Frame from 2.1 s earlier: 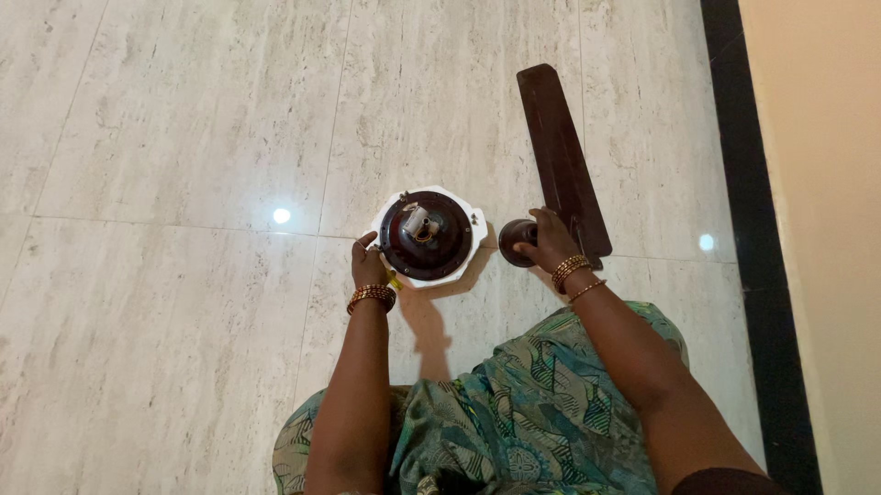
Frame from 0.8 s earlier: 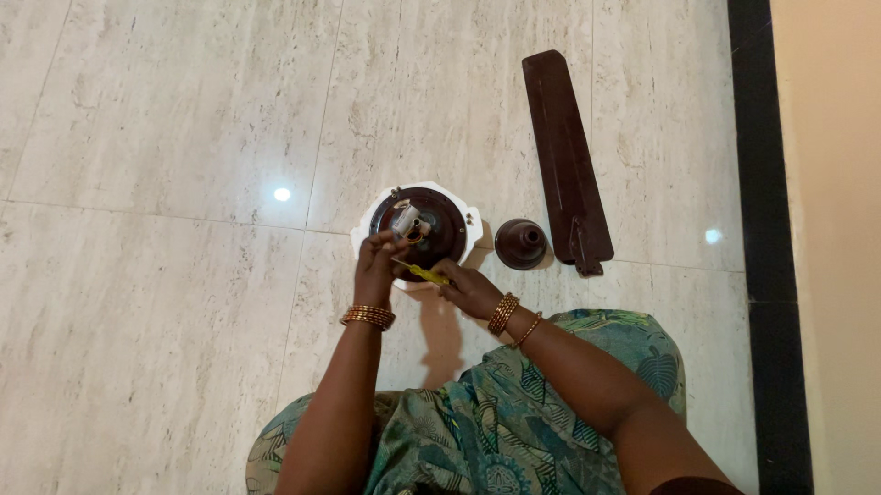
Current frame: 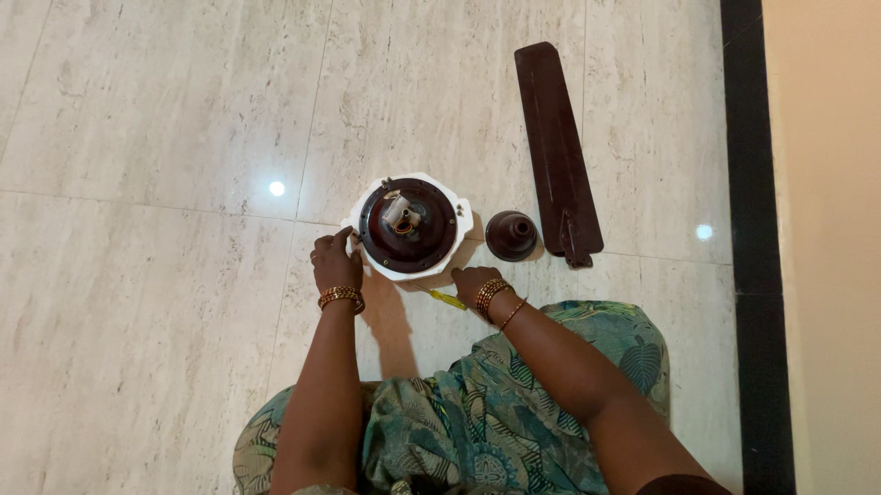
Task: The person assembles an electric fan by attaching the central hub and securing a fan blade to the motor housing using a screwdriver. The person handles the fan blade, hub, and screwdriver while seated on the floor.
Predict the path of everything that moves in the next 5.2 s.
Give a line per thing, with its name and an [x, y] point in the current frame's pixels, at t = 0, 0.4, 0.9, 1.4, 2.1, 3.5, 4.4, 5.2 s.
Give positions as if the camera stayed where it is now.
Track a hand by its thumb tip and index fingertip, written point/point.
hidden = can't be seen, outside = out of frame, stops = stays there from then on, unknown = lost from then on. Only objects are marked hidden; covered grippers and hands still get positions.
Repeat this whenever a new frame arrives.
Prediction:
pair of small screws: [460, 209] [460, 209] [460, 209] [460, 209] [459, 213] [475, 261] stops
pair of small screws: [385, 182] [385, 182] [385, 182] [385, 182] [385, 182] [385, 182] [380, 189] [443, 167]
left hand: [356, 254]/[350, 230] [360, 249]/[354, 243] [363, 256]/[354, 251] [362, 257]/[349, 253] [367, 280]/[356, 276] [366, 267]/[364, 256] [412, 283]/[407, 272] [409, 282]/[404, 269]
right hand: [465, 290]/[460, 278] [456, 295]/[459, 282] [455, 295]/[458, 282] [466, 233]/[471, 217] [461, 217]/[459, 209] [487, 215]/[489, 206] [390, 193]/[390, 195] [451, 171]/[449, 174]

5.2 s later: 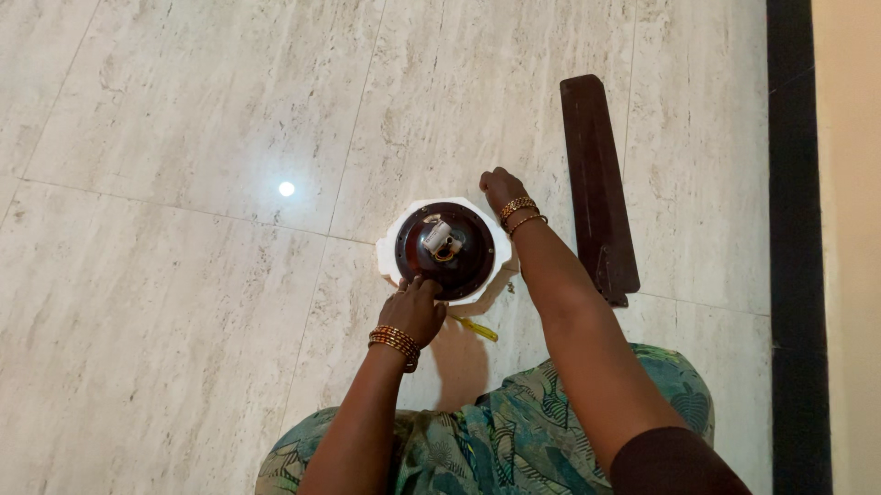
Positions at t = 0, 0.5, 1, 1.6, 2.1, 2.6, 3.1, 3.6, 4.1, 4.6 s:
brown cone-shaped fan canopy: [560, 276] [560, 276] [560, 276] [560, 276] [560, 276] [558, 277] [575, 249] [539, 294] [485, 294] [480, 273]
left hand: [443, 305]/[437, 290] [413, 285]/[411, 275] [377, 255]/[372, 228] [363, 238]/[372, 235] [373, 241]/[373, 240] [385, 250]/[381, 244] [408, 284]/[408, 269] [507, 336]/[522, 303] [484, 310]/[468, 281] [457, 286]/[457, 279]
right hand: [490, 189]/[486, 192] [525, 180]/[523, 172] [625, 246]/[636, 231] [598, 268]/[639, 243] [577, 273]/[618, 231] [537, 276]/[557, 226] [577, 223]/[575, 213] [546, 256]/[511, 243] [524, 294]/[483, 256] [506, 283]/[501, 249]

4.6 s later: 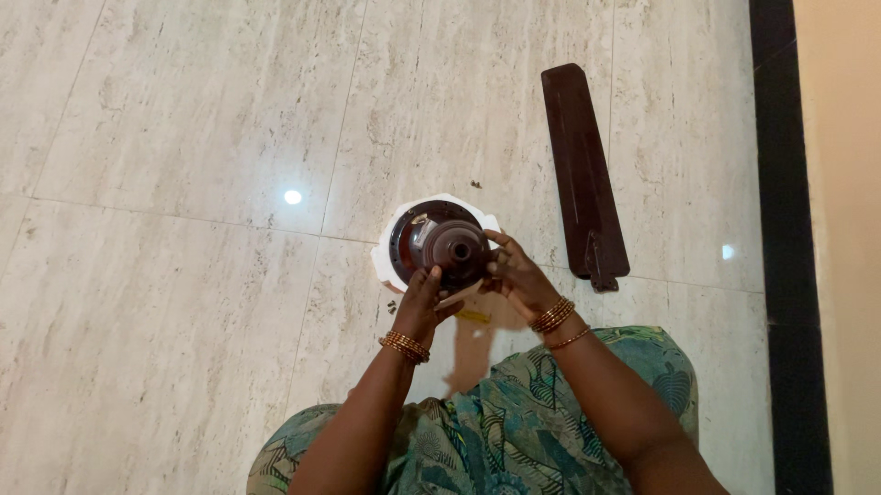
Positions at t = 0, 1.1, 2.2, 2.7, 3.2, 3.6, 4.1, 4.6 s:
brown cone-shaped fan canopy: [456, 252] [434, 236] stops
left hand: [440, 269]/[444, 264] [423, 268]/[407, 240] [421, 267]/[413, 239] [374, 241]/[381, 232] [395, 240]/[398, 227] [398, 244]/[403, 230] stops
right hand: [487, 263]/[483, 232] [473, 262]/[473, 231] [462, 274]/[459, 244] [481, 261]/[478, 228] [475, 270]/[472, 227] stops

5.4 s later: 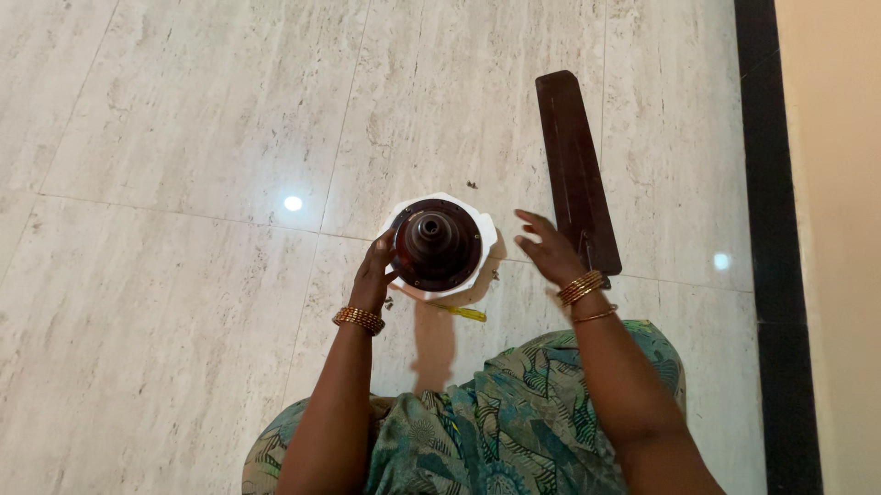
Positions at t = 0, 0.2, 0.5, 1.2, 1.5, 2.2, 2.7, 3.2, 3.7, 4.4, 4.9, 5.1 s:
brown fan blade: [578, 175] [578, 175] [578, 175] [577, 175] [581, 175] [579, 177] [578, 169] [503, 140] [362, 218] [334, 236] [275, 247] [282, 241]
left hand: [380, 241]/[389, 231] [373, 244]/[383, 233] [381, 257]/[384, 242] [409, 301]/[401, 280] [412, 291]/[404, 272] [411, 283]/[401, 266] [410, 284]/[400, 268] [401, 265]/[400, 247] [351, 251]/[376, 238] [328, 253]/[352, 243] [269, 260]/[291, 242] [276, 258]/[297, 237]
right hand: [516, 240]/[517, 213] [582, 234]/[591, 212] [588, 242]/[626, 225] [564, 254]/[612, 223] [569, 255]/[619, 224] [590, 236]/[603, 237] [602, 220]/[604, 225] [561, 229]/[557, 226] [487, 277]/[477, 276] [463, 289]/[455, 290] [461, 290]/[452, 284] [466, 279]/[456, 274]

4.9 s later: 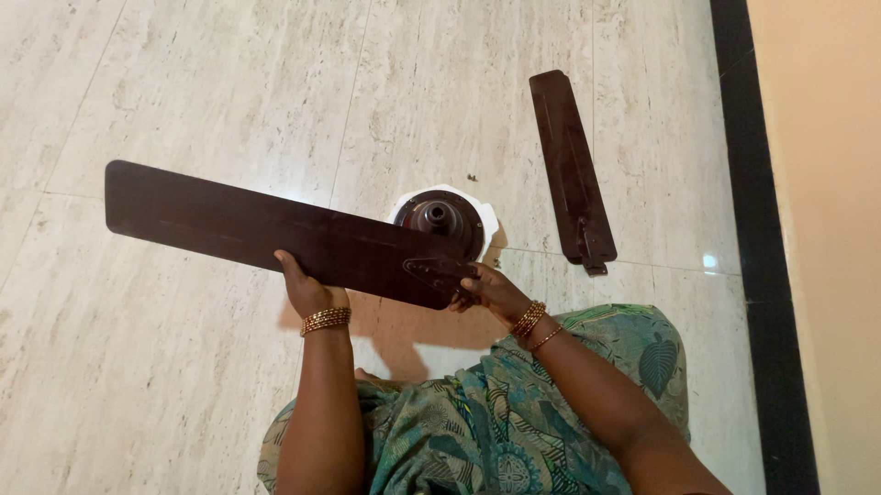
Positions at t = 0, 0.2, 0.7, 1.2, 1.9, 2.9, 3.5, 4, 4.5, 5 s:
brown fan blade: [286, 235] [293, 229] [308, 222] [310, 224] [303, 218] [214, 258] [223, 267] [225, 273] [225, 273] [243, 260]
left hand: [275, 253]/[294, 237] [282, 251]/[300, 232] [294, 245]/[317, 222] [288, 246]/[312, 228] [298, 244]/[313, 227] [268, 257]/[267, 247] [278, 262]/[280, 261] [278, 266]/[276, 269] [278, 265]/[275, 268] [295, 259]/[288, 257]
right hand: [465, 279]/[454, 275] [469, 268]/[458, 265] [491, 257]/[481, 251] [484, 262]/[472, 255] [480, 260]/[466, 250] [485, 247]/[489, 228] [453, 289]/[473, 246] [411, 287]/[390, 266] [408, 272]/[397, 247] [425, 281]/[407, 266]

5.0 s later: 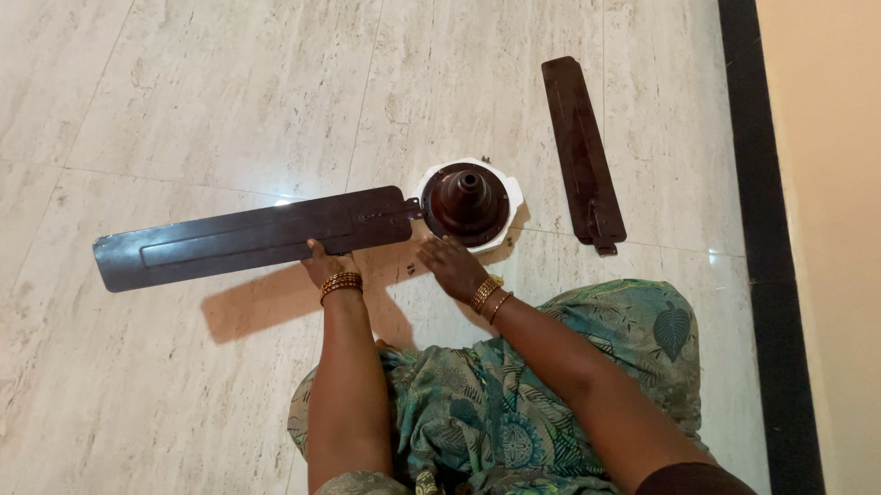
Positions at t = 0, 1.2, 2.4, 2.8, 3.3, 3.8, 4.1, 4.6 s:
brown fan blade: [257, 239] [277, 238] [281, 236] [285, 236] stops
pair of small screws: [410, 269] [415, 278] [419, 285] stops
left hand: [309, 240]/[301, 238] [324, 240]/[317, 238] [330, 240]/[316, 238] stops
right hand: [436, 264]/[418, 248] [423, 282]/[420, 279] [427, 194]/[430, 200] [430, 195]/[434, 203] [432, 201]/[436, 204] [429, 194]/[433, 204] [426, 195]/[429, 205] [420, 197]/[428, 202]

